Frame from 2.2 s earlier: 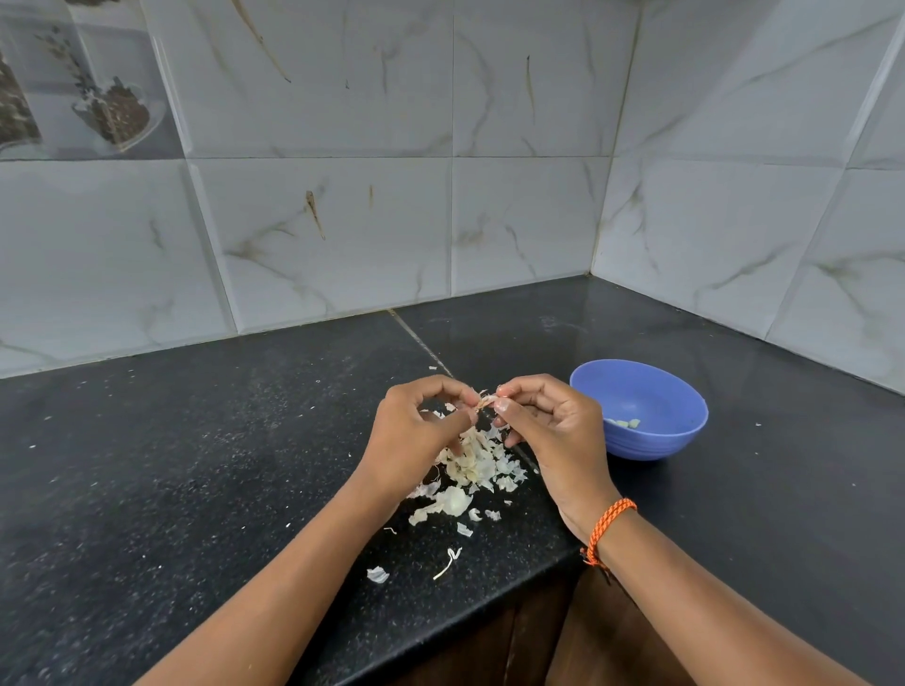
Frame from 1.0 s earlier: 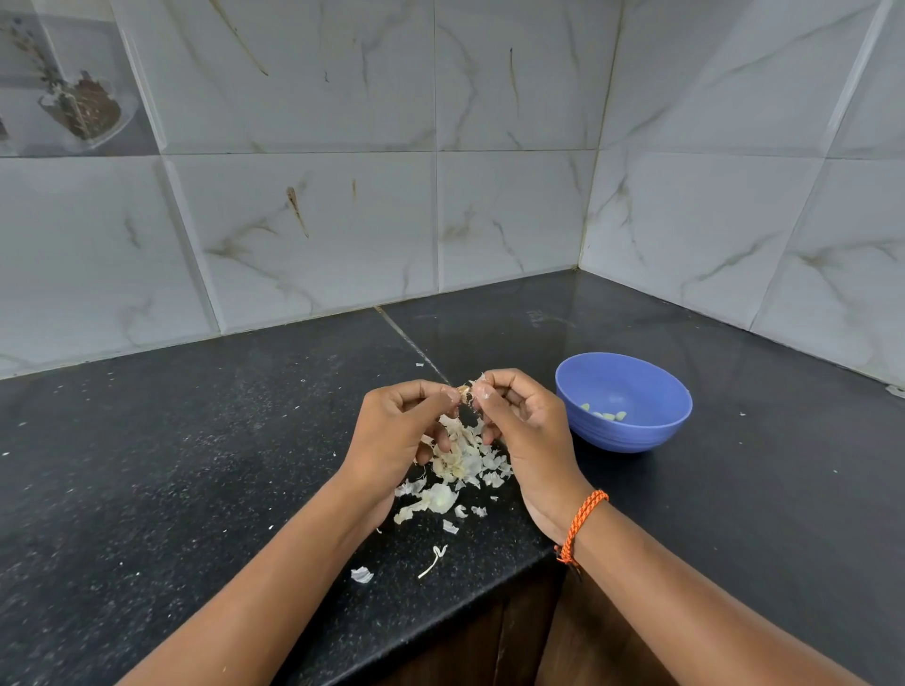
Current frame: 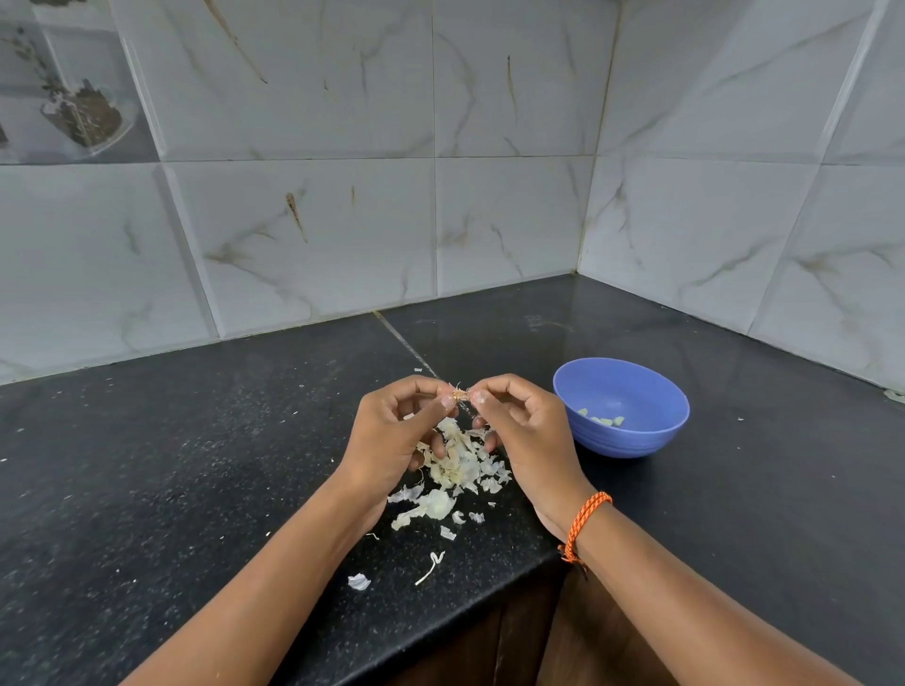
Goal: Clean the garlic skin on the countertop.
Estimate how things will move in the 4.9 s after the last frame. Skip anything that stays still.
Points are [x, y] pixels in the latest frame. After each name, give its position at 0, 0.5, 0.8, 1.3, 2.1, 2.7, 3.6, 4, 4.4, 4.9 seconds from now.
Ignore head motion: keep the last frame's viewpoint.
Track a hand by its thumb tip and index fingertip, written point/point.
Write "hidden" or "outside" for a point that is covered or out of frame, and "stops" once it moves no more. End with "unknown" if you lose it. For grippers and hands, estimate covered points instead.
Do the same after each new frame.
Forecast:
small garlic clove: [460, 395] [461, 394] [469, 404] [453, 415] [445, 415] [488, 414] [583, 375] hidden hidden hidden
pile of garlic skins: [455, 468] [455, 468] [455, 468] [455, 468] [455, 468] [455, 468] [455, 468] [455, 468] [419, 482] [433, 469]
left hand: [449, 397]/[451, 401] [456, 401]/[468, 392] [457, 404]/[465, 402] [456, 411]/[448, 427] [443, 412]/[437, 425] [459, 406]/[465, 406] [419, 404]/[433, 406] [392, 410]/[392, 409] [404, 453]/[409, 436] [402, 426]/[410, 409]
right hand: [481, 396]/[471, 399] [473, 399]/[469, 401] [483, 396]/[475, 407] [475, 440]/[488, 452] [492, 432]/[495, 439] [497, 415]/[489, 387] [604, 369]/[576, 352] [509, 370]/[494, 377] [415, 447]/[413, 447] [449, 420]/[427, 426]

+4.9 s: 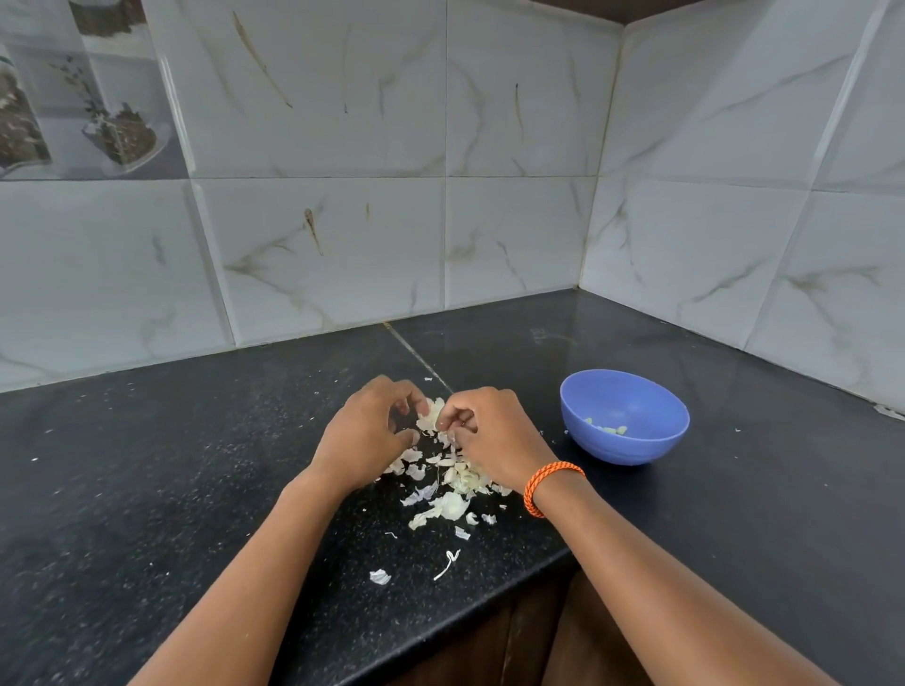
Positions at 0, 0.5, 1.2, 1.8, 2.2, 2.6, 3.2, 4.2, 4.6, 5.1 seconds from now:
small garlic clove: hidden hidden hidden hidden hidden [379, 495] [383, 482] [504, 453] [521, 472] [522, 424]
pile of garlic skins: [448, 472] [446, 476] [465, 466] [429, 482] [412, 484] [437, 428] [476, 471] stops
left hand: [417, 432]/[425, 416] [417, 429]/[408, 424] [445, 426]/[440, 414] [409, 420]/[425, 412] [416, 409]/[429, 411] [418, 414]/[432, 418] [403, 399]/[417, 398] [454, 417]/[448, 425] [461, 425]/[467, 425] [454, 418]/[462, 422]
right hand: [462, 427]/[442, 432] [436, 437]/[441, 445] [475, 409]/[468, 413] [431, 452]/[420, 459] [420, 453]/[421, 465] [401, 475]/[397, 475] [389, 469]/[388, 478] [508, 449]/[503, 447] [521, 464]/[515, 472] [531, 416]/[527, 430]

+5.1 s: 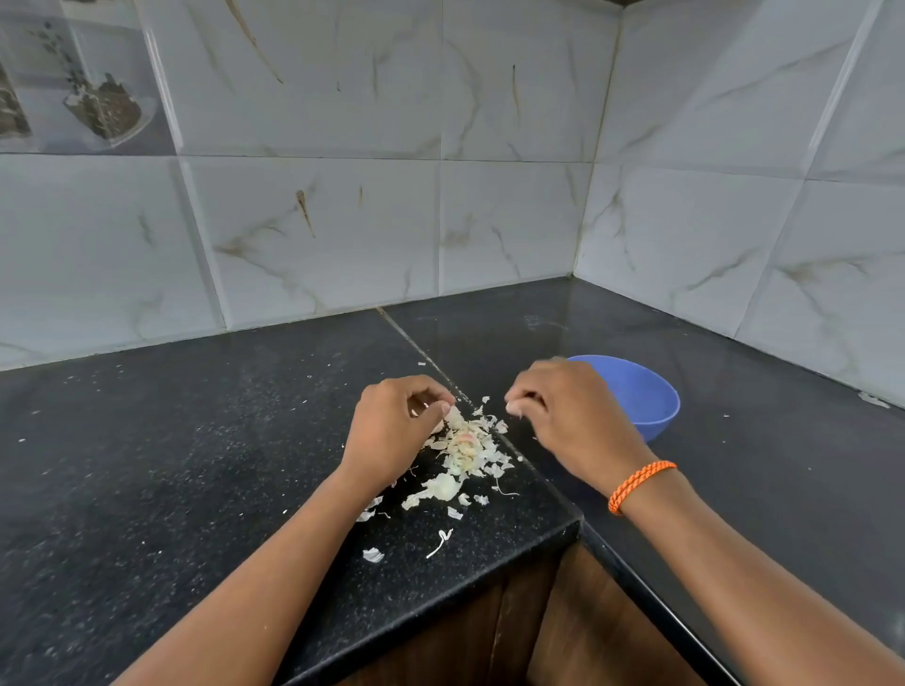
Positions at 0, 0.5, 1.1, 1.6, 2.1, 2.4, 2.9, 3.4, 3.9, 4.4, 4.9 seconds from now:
small garlic clove: [512, 407] [487, 411] [477, 409] [475, 415] [471, 411] [468, 407] [474, 402] [463, 401] [458, 396] [466, 404] [472, 400]
left hand: [444, 401]/[453, 405] [486, 428]/[475, 415] [482, 412]/[476, 418] [473, 416]/[466, 415] [462, 410]/[462, 411] [460, 400]/[467, 405] [468, 411]/[478, 384] [461, 401]/[464, 396] [464, 403]/[458, 398] [469, 412]/[468, 409] [468, 402]/[466, 411]
right hand: [521, 399]/[517, 413] [495, 410]/[487, 410] [492, 408]/[487, 411] [484, 412]/[477, 415] [481, 409]/[475, 408] [481, 405]/[478, 407] [488, 399]/[487, 403] [499, 392]/[485, 403] [479, 407]/[479, 411] [473, 406]/[472, 397] [484, 400]/[479, 392]

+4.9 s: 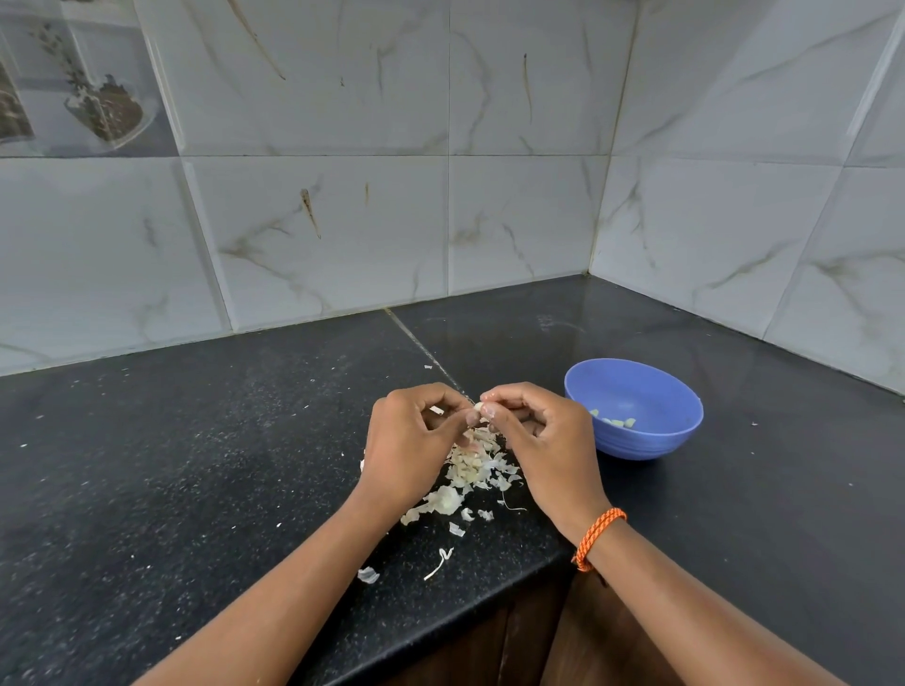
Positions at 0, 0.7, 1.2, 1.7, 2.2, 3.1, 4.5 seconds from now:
small garlic clove: [479, 407] [474, 410] [480, 406] [483, 399] [495, 395] [484, 408] [484, 402]
left hand: [475, 410]/[473, 419] [465, 411]/[478, 413] [468, 405]/[480, 411] [479, 401]/[485, 409] [468, 399]/[475, 395] [482, 408]/[478, 404] [474, 411]/[472, 386]
right hand: [492, 408]/[487, 399] [480, 419]/[479, 408] [494, 409]/[487, 396] [497, 402]/[484, 384] [501, 405]/[493, 380] [486, 411]/[496, 374] [494, 406]/[505, 371]

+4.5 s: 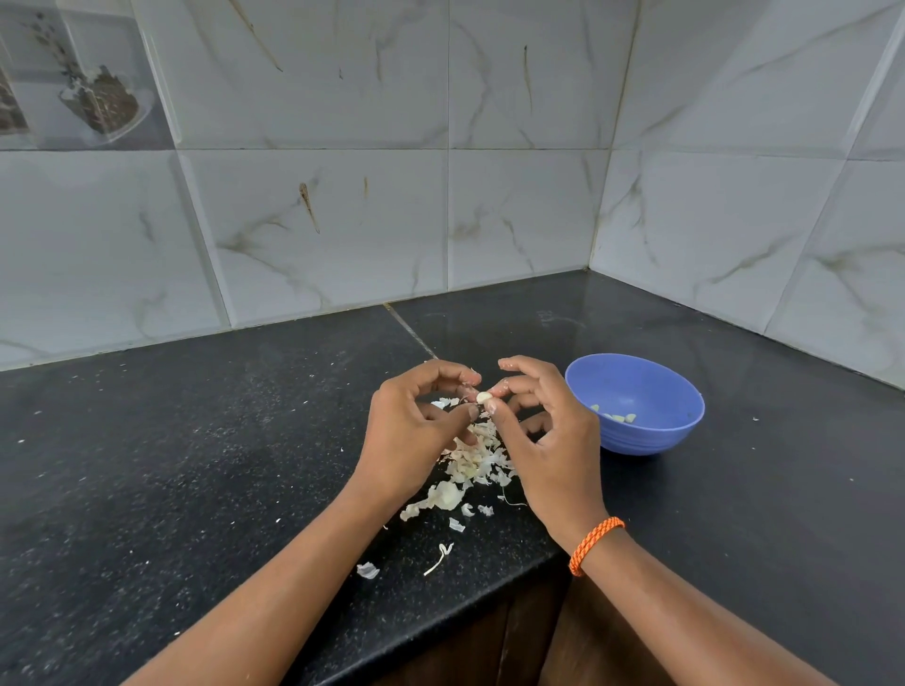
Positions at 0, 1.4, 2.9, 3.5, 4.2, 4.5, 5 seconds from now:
small garlic clove: [484, 397] [479, 404] [478, 402] [586, 367] hidden hidden hidden
pile of garlic skins: [471, 461] [471, 461] [471, 461] [471, 461] [442, 460] stops
left hand: [474, 407]/[471, 381] [474, 402]/[468, 381] [470, 402]/[464, 380] [442, 393]/[449, 399] [420, 437]/[431, 424] [438, 443]/[446, 416] [423, 408]/[417, 424]
right hand: [494, 401]/[504, 366] [483, 412]/[495, 364] [484, 409]/[500, 357] [602, 362]/[591, 375] [463, 449]/[457, 434] [461, 444]/[444, 441] [471, 400]/[470, 427]

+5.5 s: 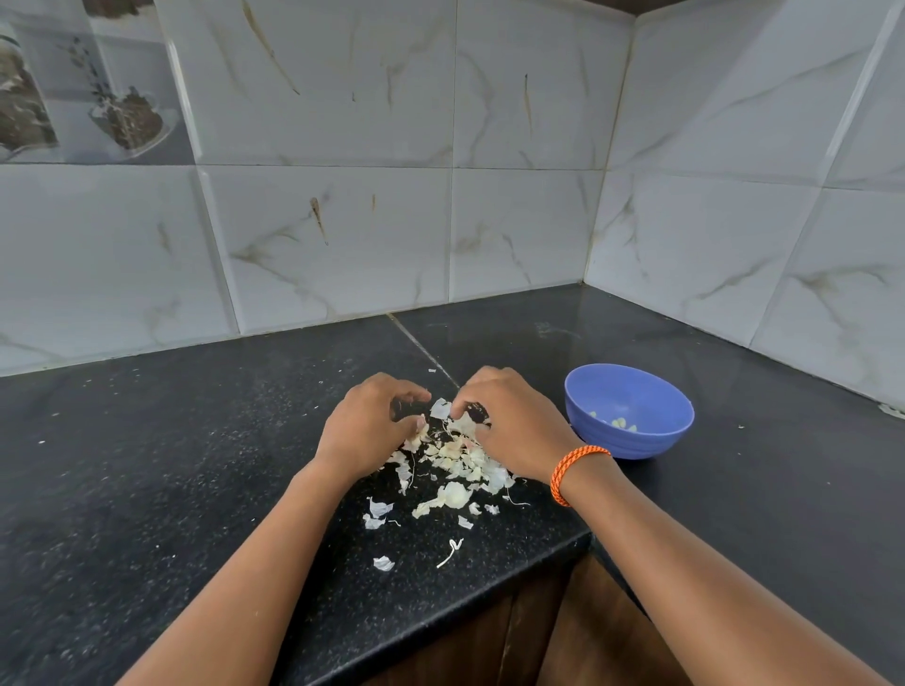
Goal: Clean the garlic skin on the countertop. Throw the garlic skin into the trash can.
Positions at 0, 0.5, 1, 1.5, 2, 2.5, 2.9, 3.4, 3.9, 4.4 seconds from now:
small garlic clove: hidden hidden hidden [447, 399] [473, 420] [470, 418] [471, 410] [491, 400] [487, 405] [479, 413]
pile of garlic skins: [452, 461] [439, 460] [472, 458] stops
left hand: [422, 417]/[430, 399] [419, 401]/[428, 402] [429, 409]/[439, 410] [448, 393]/[461, 407] [469, 423]/[469, 427] [461, 422]/[459, 434] [459, 416]/[455, 418] [462, 406]/[470, 407] [469, 417]/[464, 418] [476, 417]/[474, 418]
right hand: [483, 423]/[453, 420] [451, 434]/[445, 441] [457, 427]/[447, 431] [479, 419]/[464, 382] [471, 418]/[466, 407] [481, 430]/[472, 416] [477, 417]/[474, 400] [497, 406]/[489, 393] [488, 417]/[484, 395] [484, 423]/[480, 405]

